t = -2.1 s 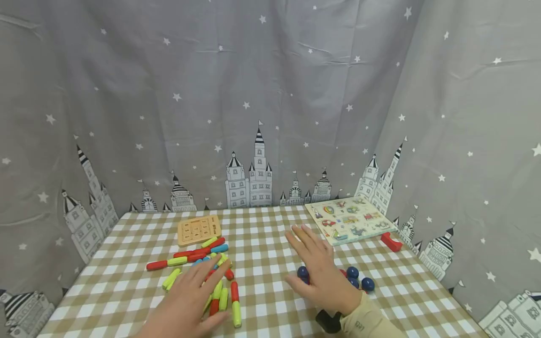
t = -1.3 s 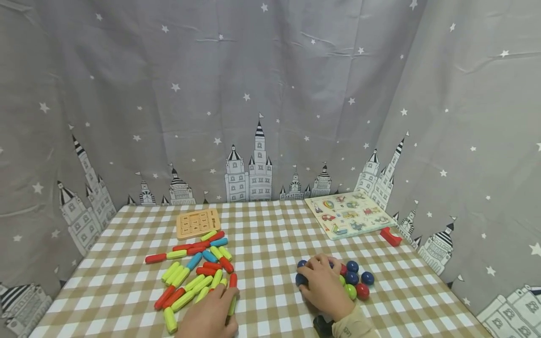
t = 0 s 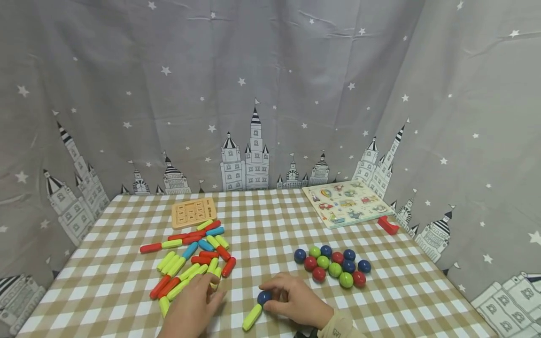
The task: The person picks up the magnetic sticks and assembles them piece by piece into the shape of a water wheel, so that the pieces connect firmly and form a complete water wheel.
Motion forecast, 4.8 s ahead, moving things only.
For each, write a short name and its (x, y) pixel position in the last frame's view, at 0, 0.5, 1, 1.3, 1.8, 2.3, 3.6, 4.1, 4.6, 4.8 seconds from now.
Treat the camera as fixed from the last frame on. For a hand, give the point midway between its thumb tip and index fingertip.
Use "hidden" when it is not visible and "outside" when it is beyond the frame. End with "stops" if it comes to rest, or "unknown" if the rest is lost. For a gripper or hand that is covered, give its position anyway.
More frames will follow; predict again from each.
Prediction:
yellow-green magnetic stick: (252, 317) (253, 319) (263, 319) (271, 319) (273, 317) (279, 313) (278, 297) (277, 292) (273, 288) (273, 287)
yellow-green magnetic stick: (216, 276) (216, 277) (242, 301) (250, 308) (250, 316) (257, 316) (265, 318) (272, 315) hidden hidden
red magnetic stick: (229, 267) (229, 267) (229, 267) (229, 267) (234, 264) (245, 298) (247, 305) (251, 312) (263, 317) (262, 317)
yellow-green magnetic stick: (212, 266) (212, 266) (212, 266) (212, 266) (212, 266) (212, 266) (221, 270) (244, 295) (247, 308) (247, 307)
left hand: (218, 289) (203, 286) (229, 304) (235, 303) (232, 279) (234, 299) (210, 275) (231, 298) (194, 289) (197, 289)

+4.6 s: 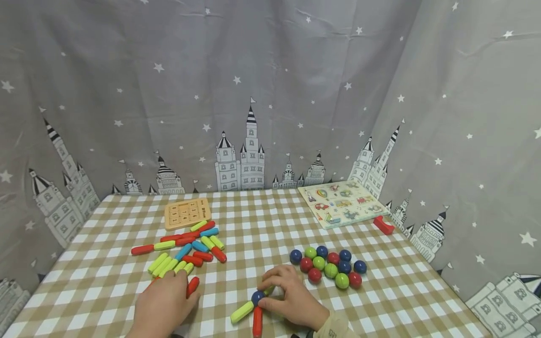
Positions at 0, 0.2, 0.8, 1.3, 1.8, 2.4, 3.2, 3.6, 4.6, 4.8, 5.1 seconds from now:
yellow-green magnetic stick: (268, 290) (268, 289) (260, 280) (257, 281) (256, 282) (255, 281) (255, 281) (251, 284) (249, 284) (247, 285) hidden
red magnetic stick: (258, 321) (257, 322) (263, 322) (268, 321) (269, 321) (268, 320) (268, 320) (268, 319) (271, 310) (268, 316) (261, 324)
yellow-green magnetic stick: (242, 312) (242, 311) (245, 320) (249, 323) (251, 324) (251, 323) (251, 323) (251, 325) (260, 322) (251, 326) (242, 333)
red magnetic stick: (193, 286) (202, 283) (237, 302) (238, 308) (238, 308) (239, 309) (239, 309) (237, 314) (245, 319) (237, 321) hidden
yellow-green magnetic stick: (182, 289) (182, 289) (182, 289) (183, 286) (185, 285) (194, 280) (205, 276) (239, 299) (238, 301) (233, 300) hidden
left hand: (188, 292) (190, 292) (225, 305) (187, 286) (172, 292) (181, 289) (193, 286) (228, 303) (187, 297) (219, 301) (252, 306)
right hand: (248, 295) (247, 295) (245, 294) (247, 296) (246, 299) (246, 298) (246, 298) (244, 298) (252, 292) (249, 294) (284, 267)

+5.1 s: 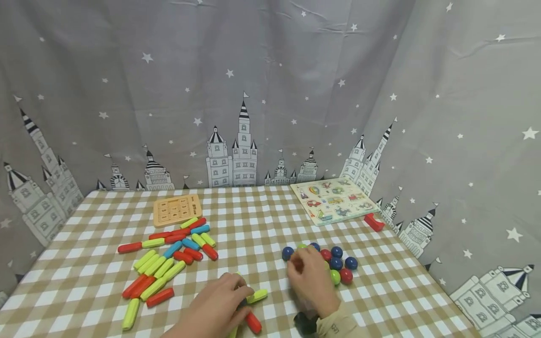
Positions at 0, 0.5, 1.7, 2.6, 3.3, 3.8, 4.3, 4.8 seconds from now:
yellow-green magnetic stick: hidden hidden (240, 283) (248, 289) (248, 299) (243, 312) stops
yellow-green magnetic stick: (256, 296) (257, 293) (251, 305) (242, 314) (235, 317) (224, 321) stops
red magnetic stick: (253, 323) (253, 321) (235, 323) (216, 327) hidden hidden hidden (233, 279)
yellow-green magnetic stick: (233, 332) (234, 329) (217, 324) hidden hidden hidden hidden hidden
yellow-green magnetic stick: hidden hidden hidden hidden (236, 280) (246, 286) (250, 288) (249, 289)
red magnetic ball: (302, 275) (293, 279) (270, 306) (256, 327) hidden hidden hidden hidden
red magnetic ball: (299, 261) (299, 261) (292, 267) (264, 280) (267, 299) (258, 326) (263, 323) (263, 324)
dark blue magnetic ball: (287, 253) (287, 253) (287, 253) (287, 253) (288, 259) (278, 270) (266, 280) (265, 280)
left hand: (244, 304) (246, 297) (231, 292) (234, 293) (226, 298) (233, 291) (238, 292) (229, 298)
right hand: (276, 265) (278, 276) (280, 266) (254, 278) (272, 255) (264, 267) (254, 278) (298, 254)

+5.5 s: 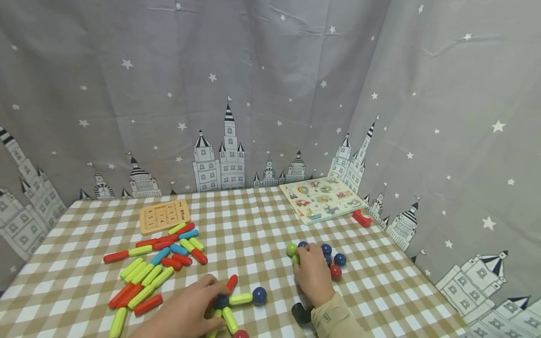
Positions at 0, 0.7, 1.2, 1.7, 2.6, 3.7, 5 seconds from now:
yellow-green magnetic stick: (230, 320) (222, 324) (226, 321) (224, 320) (209, 326) hidden hidden
red magnetic stick: (231, 284) (233, 288) (245, 284) (241, 287) (244, 310) (248, 310) (228, 321)
yellow-green magnetic stick: hidden hidden hidden (228, 279) (245, 292) (250, 287) (239, 303)
yellow-green magnetic stick: (241, 300) (238, 305) (244, 305) (241, 304) (231, 322) (233, 325) (211, 326)
red magnetic ball: hidden hidden hidden hidden hidden (194, 286) (200, 273)
red magnetic ball: (241, 335) (231, 337) outside outside outside (185, 316) hidden
dark blue magnetic ball: (260, 296) (256, 309) (259, 312) (258, 312) outside outside outside
green magnetic ball: (295, 259) (261, 276) (258, 276) (257, 279) (261, 320) (261, 319) (238, 337)
green magnetic ball: (312, 265) (312, 265) (312, 265) (299, 267) (276, 271) (262, 282) (258, 304)
green magnetic ball: (292, 250) (292, 250) (292, 250) (292, 250) (292, 250) (292, 250) (276, 264)
left hand: (220, 308) (221, 292) (233, 289) (222, 298) (223, 306) (237, 292) (219, 300)
right hand: (285, 257) (249, 271) (248, 271) (282, 251) (265, 268) (252, 278) (263, 261)

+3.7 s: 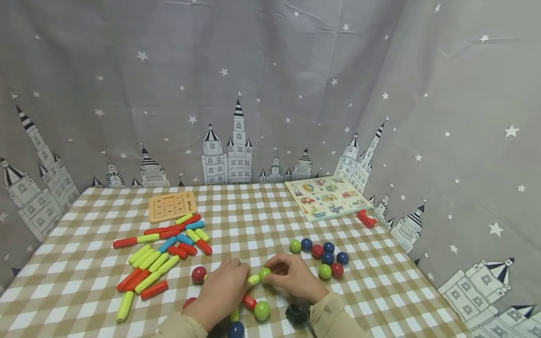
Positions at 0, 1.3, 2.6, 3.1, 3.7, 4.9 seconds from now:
dark blue magnetic ball: hidden (224, 290) (228, 289) (236, 291) stops
yellow-green magnetic stick: hidden hidden (211, 288) (218, 297) (217, 296) (218, 300)
red magnetic stick: (249, 301) (230, 310) (236, 308) (246, 310) (247, 309) (249, 306)
yellow-green magnetic stick: (253, 280) (241, 294) (247, 293) hidden hidden (258, 287)
red magnetic stick: hidden (238, 278) (244, 278) (246, 283) (248, 283) hidden
yellow-green magnetic stick: (234, 315) (214, 314) (221, 309) (231, 313) (231, 313) (235, 312)
red magnetic ball: (199, 275) (204, 263) (210, 263) (214, 267) (214, 266) (207, 270)
red magnetic ball: (189, 303) hidden (192, 285) (196, 301) (196, 301) (197, 310)
dark blue magnetic ball: (236, 330) (207, 329) (211, 334) (223, 335) (223, 337) (232, 337)
green magnetic ball: (262, 311) (239, 327) (244, 330) (256, 329) (257, 330) (263, 322)
green magnetic ball: (265, 275) (260, 296) (265, 297) hidden hidden hidden
green magnetic ball: (295, 246) (279, 259) (257, 267) hidden hidden (255, 258)
red magnetic stick: (154, 291) (154, 291) (154, 291) (154, 291) (165, 286) (204, 289)
left hand: (239, 284) (222, 290) (194, 287) (195, 296) (159, 290) (191, 279)
right hand: (254, 271) (266, 255) (251, 263) (228, 286) stops

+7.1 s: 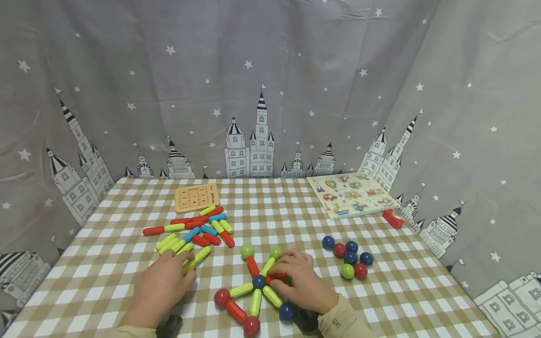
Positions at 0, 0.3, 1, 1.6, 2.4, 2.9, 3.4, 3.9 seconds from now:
green magnetic ball: (247, 253) (247, 252) (247, 252) (247, 252) (247, 251) (239, 255) (232, 262) (232, 263)
yellow-green magnetic stick: (188, 266) (188, 257) (232, 274) (229, 270) (228, 278) stops
left hand: (184, 265) (189, 258) (223, 264) (225, 263) (237, 249) (234, 254) (224, 261) (226, 263)
right hand: (257, 279) (257, 279) (257, 279) (258, 279) (257, 279) (257, 278) (257, 278) (255, 290)

